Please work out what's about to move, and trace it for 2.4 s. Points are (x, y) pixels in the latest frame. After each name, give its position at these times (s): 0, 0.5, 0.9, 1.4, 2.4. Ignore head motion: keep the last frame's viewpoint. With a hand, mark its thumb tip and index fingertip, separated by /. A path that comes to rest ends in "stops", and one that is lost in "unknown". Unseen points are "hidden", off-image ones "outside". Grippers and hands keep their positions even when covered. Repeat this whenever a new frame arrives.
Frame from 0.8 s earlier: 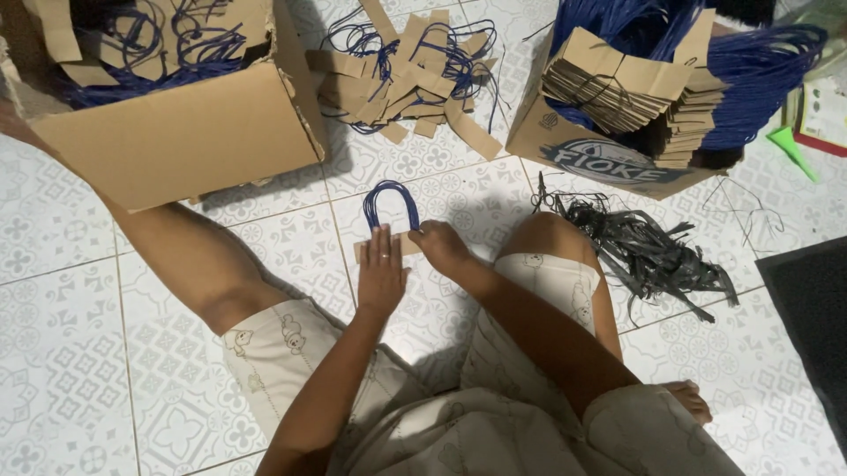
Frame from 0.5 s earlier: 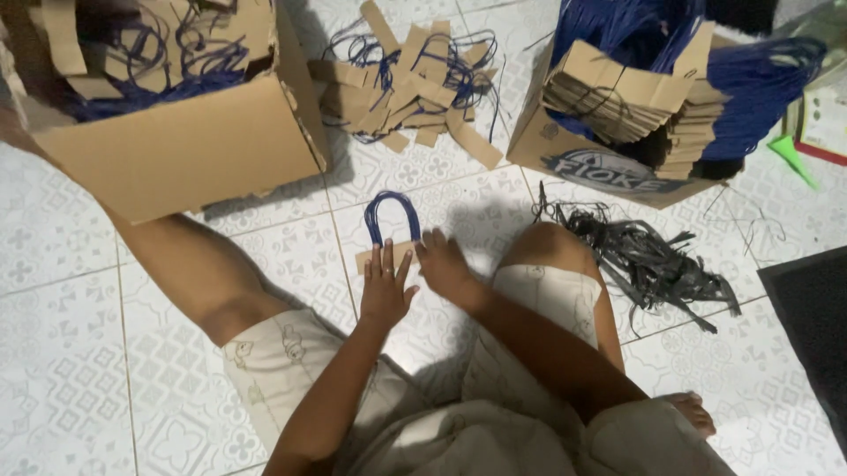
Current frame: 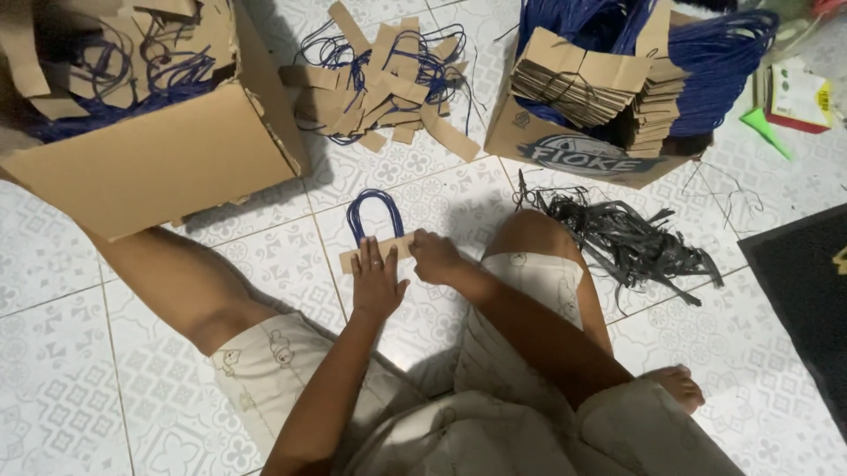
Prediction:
right hand: (416, 266)/(415, 254) (371, 228)/(372, 225) (372, 216)/(371, 210) (364, 206)/(352, 204) (370, 197)/(371, 201)

